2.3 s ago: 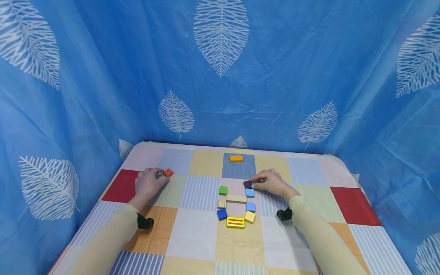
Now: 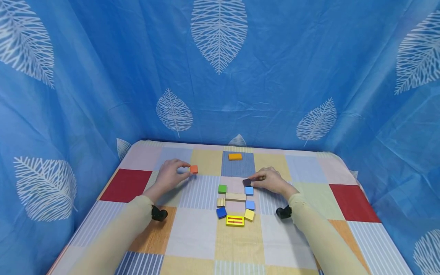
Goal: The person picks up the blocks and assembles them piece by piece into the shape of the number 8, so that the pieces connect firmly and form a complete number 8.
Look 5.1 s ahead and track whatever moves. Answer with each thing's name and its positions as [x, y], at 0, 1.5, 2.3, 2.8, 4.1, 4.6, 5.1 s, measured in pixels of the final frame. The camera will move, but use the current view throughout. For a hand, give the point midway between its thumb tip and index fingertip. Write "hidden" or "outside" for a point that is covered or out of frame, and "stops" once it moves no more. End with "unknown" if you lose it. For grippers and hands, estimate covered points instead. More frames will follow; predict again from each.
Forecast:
red-orange square block: [194, 169] [225, 178] stops
left hand: [191, 171] [224, 178] stops

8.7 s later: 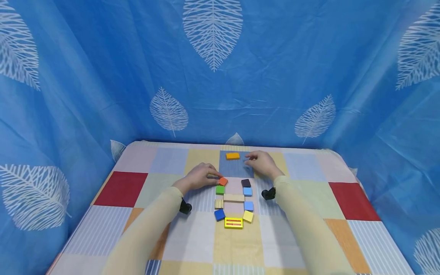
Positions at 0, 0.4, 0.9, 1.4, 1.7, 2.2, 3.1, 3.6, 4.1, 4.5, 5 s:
orange rectangular block: [232, 156] [232, 156] [232, 156] [232, 156] [232, 156] [233, 159] [235, 173] [235, 175] stops
right hand: [246, 160] [242, 156] [240, 155] [240, 156] [240, 157] [241, 160] [243, 174] stops

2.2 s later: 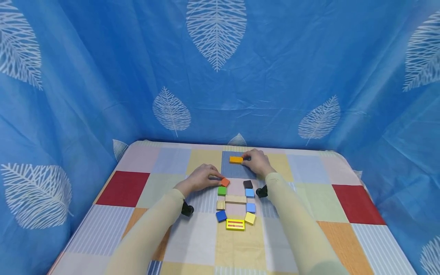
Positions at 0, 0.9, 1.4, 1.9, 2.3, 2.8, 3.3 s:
orange rectangular block: [236, 160] [238, 174] [237, 177] [236, 177] [236, 177] [236, 178] hidden
right hand: [243, 161] [246, 175] stops

